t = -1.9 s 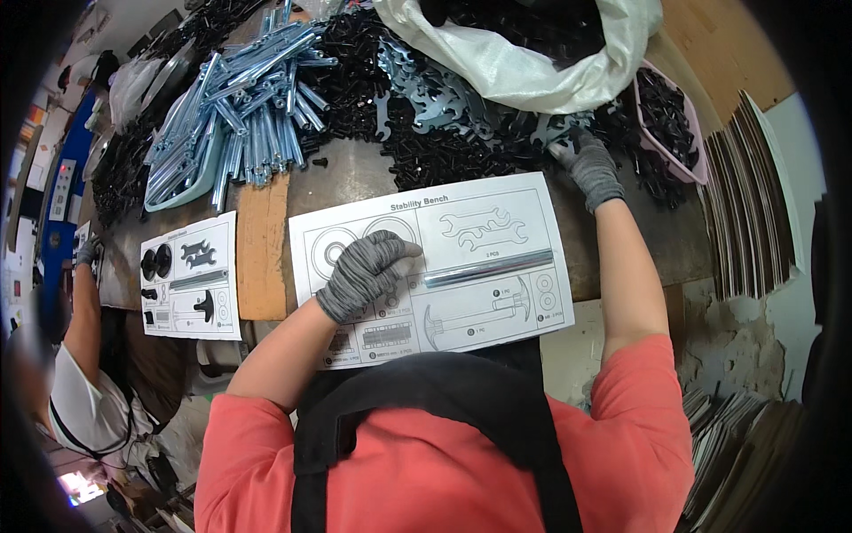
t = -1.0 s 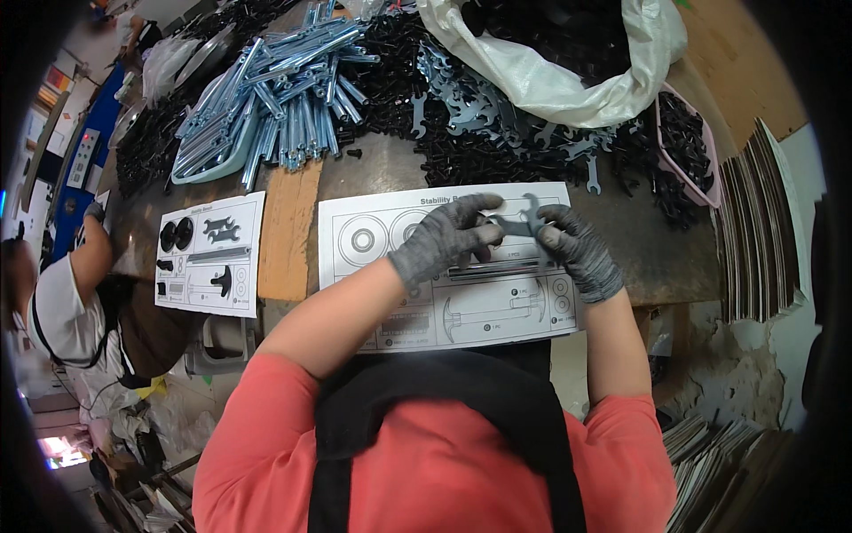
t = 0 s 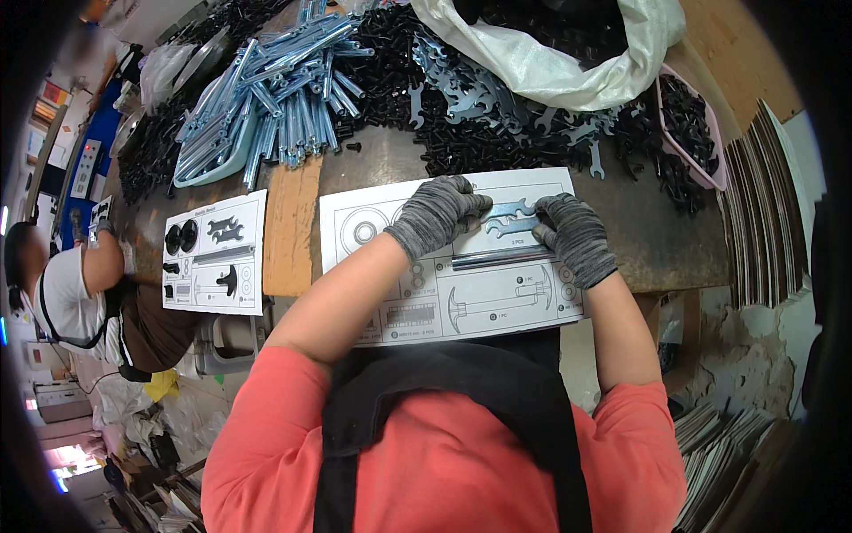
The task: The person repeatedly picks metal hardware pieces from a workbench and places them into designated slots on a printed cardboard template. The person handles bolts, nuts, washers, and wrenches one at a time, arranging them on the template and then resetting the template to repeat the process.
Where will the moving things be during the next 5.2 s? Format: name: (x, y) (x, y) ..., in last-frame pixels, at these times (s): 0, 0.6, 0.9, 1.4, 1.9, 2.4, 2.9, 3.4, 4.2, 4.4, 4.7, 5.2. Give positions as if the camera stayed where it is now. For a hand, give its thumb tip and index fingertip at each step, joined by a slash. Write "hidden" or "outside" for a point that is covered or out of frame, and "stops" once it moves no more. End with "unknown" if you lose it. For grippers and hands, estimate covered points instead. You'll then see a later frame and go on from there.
black round disc: hidden hidden hidden hidden hidden hidden (532, 10) (364, 212) (370, 230) (372, 231) (364, 234) (362, 233)
black round disc: hidden hidden hidden hidden hidden hidden (540, 3) (426, 216) (418, 222) stops
left hand: (470, 221)/(487, 206) (467, 216)/(475, 201) (466, 212)/(474, 200) (468, 210)/(476, 198) (468, 215)/(474, 203) (473, 219)/(480, 209) (475, 211)/(475, 186) (365, 210)/(372, 191) (379, 234)/(372, 211) (382, 234)/(374, 212) (373, 224)/(358, 194) (360, 151)/(369, 140)
right hand: (538, 228)/(541, 208) (622, 170)/(633, 157) (611, 180)/(614, 166) (543, 302)/(539, 281) (565, 159)/(555, 132) (591, 6)/(592, 0) (558, 29)/(555, 16) (422, 201)/(423, 188) (440, 249)/(440, 232) (426, 232)/(421, 210) (428, 208)/(426, 181) (389, 122)/(386, 115)

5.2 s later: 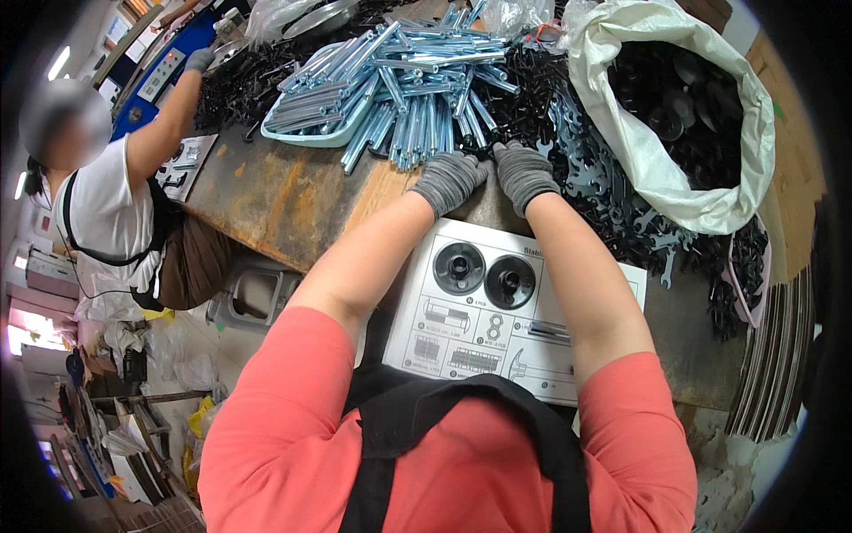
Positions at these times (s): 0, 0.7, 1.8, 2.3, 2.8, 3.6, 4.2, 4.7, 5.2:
bunch of short black bolts: hidden (480, 159) (436, 347) (424, 340) (432, 350) stops
left hand: (468, 179)/(478, 171) (463, 165)/(467, 157) (413, 342)/(436, 333) (424, 341)/(436, 320) (433, 364)/(437, 337) (433, 334)/(422, 303) (506, 126)/(510, 118) (513, 111)/(514, 104) (421, 276)/(428, 261)
right hand: (504, 162)/(501, 154) (507, 178)/(504, 171) (456, 358)/(449, 348) (450, 351)/(444, 332) (450, 363)/(453, 353) (541, 244)/(539, 230) (577, 129)/(584, 130) (577, 153)/(582, 146) (484, 329)/(484, 316)

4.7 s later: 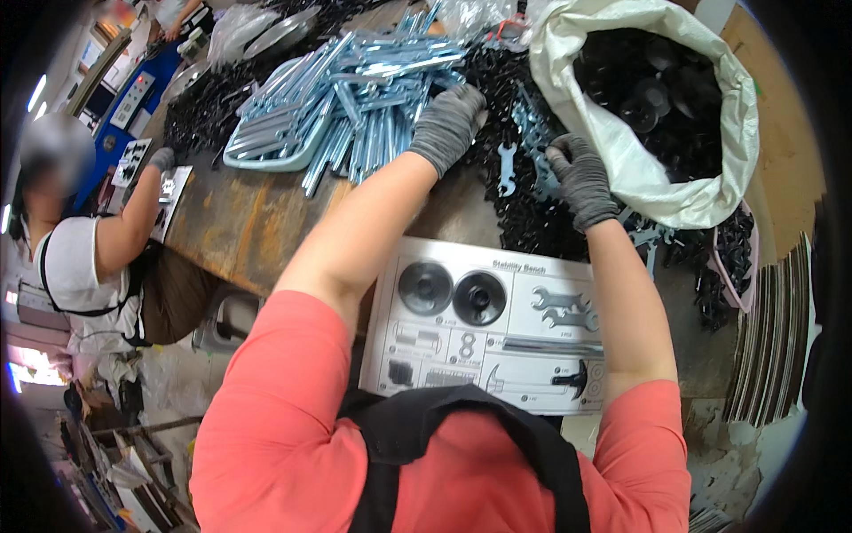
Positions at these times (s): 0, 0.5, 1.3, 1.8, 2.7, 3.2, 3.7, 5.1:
printed cardboard template: (493, 330) (493, 330) (493, 330) (493, 330) (495, 329) (489, 327) (490, 326) (295, 273)
flat silver wrench: (560, 301) (560, 301) (560, 301) (560, 301) (559, 299) (554, 299) (555, 297) (317, 239)
flat silver wrench: (571, 318) (571, 318) (571, 318) (571, 318) (571, 319) (565, 318) (565, 318) (327, 255)
black T-handle knob: (574, 380) (574, 380) (574, 380) (574, 380) (574, 379) (566, 378) (568, 377) (317, 310)
black round disc: (425, 288) (425, 288) (425, 288) (425, 288) (426, 287) (419, 283) (421, 281) (228, 228)
black round disc: (479, 298) (479, 298) (479, 298) (479, 298) (479, 296) (474, 292) (475, 290) (255, 233)
bunch of short black bolts: (401, 372) (401, 372) (401, 372) (401, 372) (401, 370) (393, 364) (394, 362) (206, 287)
long black bolt: hidden (387, 292) (398, 327) (410, 326) (418, 332) (410, 327) (412, 325) (219, 257)
long black bolt: hidden (445, 336) (446, 341) (439, 340) (416, 335) (409, 331) (411, 329) (215, 265)
silver metal tube: (555, 346) (555, 346) (555, 346) (555, 346) (557, 347) (550, 345) (553, 344) (313, 278)
left hand: (475, 117)/(476, 110) (389, 298)/(396, 282) (396, 323)/(383, 323) (395, 328)/(404, 312) (376, 343)/(372, 315) (369, 386)/(362, 343) (370, 384)/(363, 340) (228, 299)/(239, 281)
right hand: (545, 155)/(550, 147) (459, 346)/(458, 332) (452, 342)/(458, 337) (454, 353)/(457, 332) (619, 343)/(623, 327) (612, 351)/(614, 330) (610, 349)/(616, 327) (459, 342)/(448, 307)

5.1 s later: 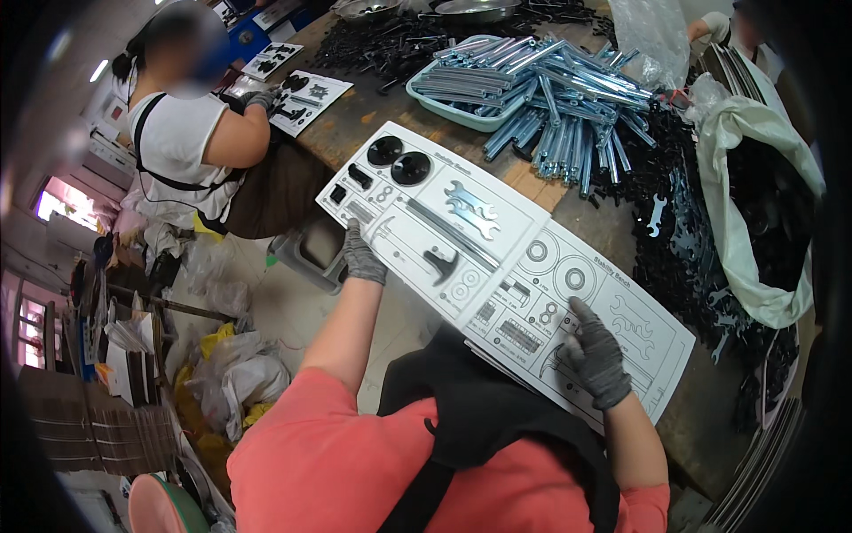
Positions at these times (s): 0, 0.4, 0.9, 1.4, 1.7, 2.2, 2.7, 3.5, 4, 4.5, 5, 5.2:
printed cardboard template: (433, 221) (408, 189) (435, 188) stops
printed cardboard template: (580, 326) (570, 325) (561, 325) (581, 340) (577, 340) (580, 341) (579, 337) (589, 344) stops
flat silver wrench: (470, 200) (438, 166) (447, 168) stops
flat silver wrench: (474, 219) (441, 179) (448, 181) stops
black T-handle knob: (442, 264) (415, 220) stops
black round disc: (385, 151) (364, 136) (374, 137) stops
black round disc: (411, 168) (386, 147) (395, 148) stops
bunch of short black bolts: (338, 195) (325, 175) (333, 176) stops
long black bolt: (362, 173) (345, 156) (354, 158) stops
long black bolt: (358, 179) (341, 161) (349, 161) stops
silver metal tube: (451, 233) (424, 195) stops
flat silver wrench: hidden hidden hidden (717, 352) (717, 350) (717, 346) (701, 333) (657, 302) (653, 334) stops
flat silver wrench: hidden hidden hidden hidden hidden hidden (714, 293) (649, 350) (649, 353) stops
left hand: (353, 216)/(369, 205) (332, 191)/(352, 178) (444, 233)/(443, 210) (519, 285)/(520, 252) (513, 285)/(515, 257) (515, 285)/(518, 258) (498, 272)/(499, 247) (636, 313)/(637, 298) (634, 328)/(634, 316) (631, 335)/(644, 321) (569, 162)/(561, 136) (560, 153)/(548, 144)
right hand: (569, 343)/(571, 309) (644, 378)/(656, 349) (665, 398)/(679, 383) (708, 358)/(720, 345) (715, 316)/(732, 296) (728, 332)/(733, 318) (719, 302)/(721, 288) (644, 363)/(652, 351) (651, 369)/(663, 357) (655, 373)/(666, 362) (671, 400)/(677, 392) (697, 406)/(704, 400)

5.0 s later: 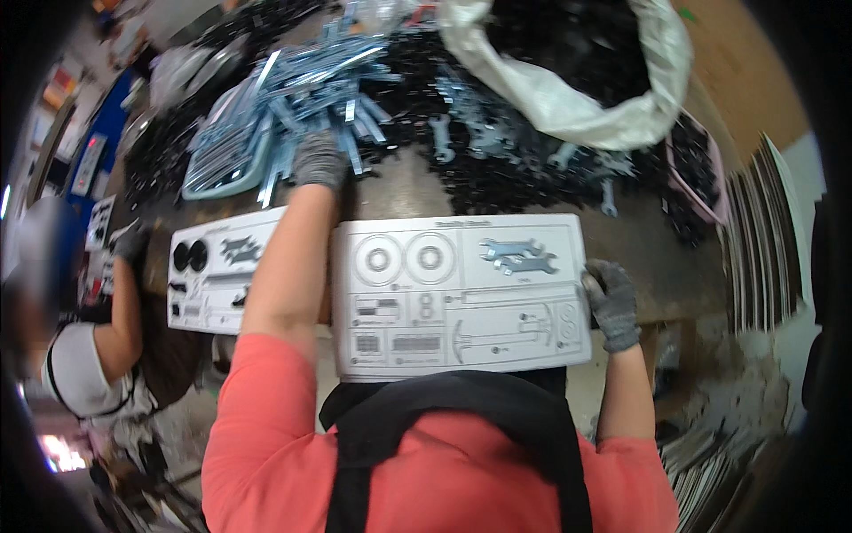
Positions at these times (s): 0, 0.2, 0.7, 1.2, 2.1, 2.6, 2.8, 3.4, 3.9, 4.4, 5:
silver metal tube: hidden hidden (450, 198) (532, 300) (509, 297) stops
black T-handle knob: hidden hidden hidden (675, 214) (543, 324) stops
black round disc: hidden hidden hidden hidden hidden hidden hidden hidden hidden (512, 91) (374, 262)
black round disc: hidden hidden hidden hidden hidden hidden hidden hidden hidden (518, 92) (432, 257)
left hand: (343, 151)/(324, 133) (331, 149)/(320, 148) (407, 248)/(401, 243) (473, 311)/(468, 280) (363, 277)/(349, 247) (360, 294)/(343, 257) (361, 300)/(345, 264) (397, 305)/(384, 266) (396, 305)/(385, 268) (395, 294)/(383, 255) (376, 278)/(384, 251)
right hand: (590, 279)/(592, 267) (628, 260)/(632, 250) (666, 204)/(674, 198) (675, 225)/(680, 216) (548, 321)/(551, 301) (538, 333)/(540, 316) (551, 315)/(553, 293) (574, 70)/(590, 44) (559, 62)/(565, 20) (524, 101)/(522, 71) (443, 245)/(436, 209)

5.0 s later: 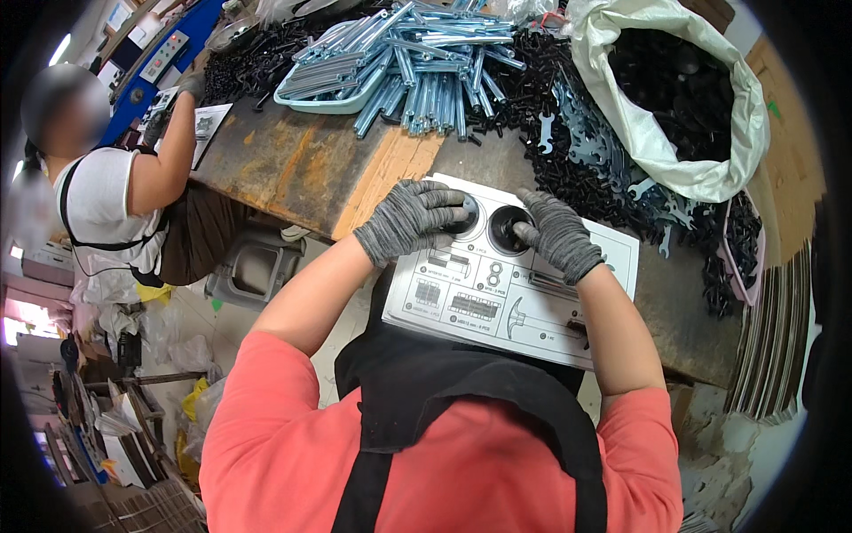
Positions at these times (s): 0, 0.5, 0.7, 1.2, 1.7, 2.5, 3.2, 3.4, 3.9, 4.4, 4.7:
long black bolt: hidden hidden hidden hidden hidden hidden (433, 254) (432, 248) (444, 247) (455, 257) (458, 256)
long black bolt: hidden hidden hidden hidden hidden (482, 263) (473, 272) (473, 269) (465, 268) stops
left hand: (449, 233)/(467, 209) (471, 229)/(474, 199) (469, 188)/(464, 162) (481, 150)/(476, 132) (500, 122)/(493, 116) (438, 231)/(446, 217) (422, 260)/(412, 257) (427, 249)/(418, 249) (424, 254)/(436, 238) (438, 269)/(446, 246) (440, 269)/(445, 245)
right hand: (517, 226)/(520, 191) (515, 237)/(514, 213) (535, 204)/(537, 182) (527, 112)/(521, 96) (533, 114)/(532, 105) (489, 273)/(487, 263) (478, 294)/(480, 275) (475, 269)/(482, 266) (474, 285)/(478, 265) (472, 273)/(476, 251) (472, 277)/(473, 258)

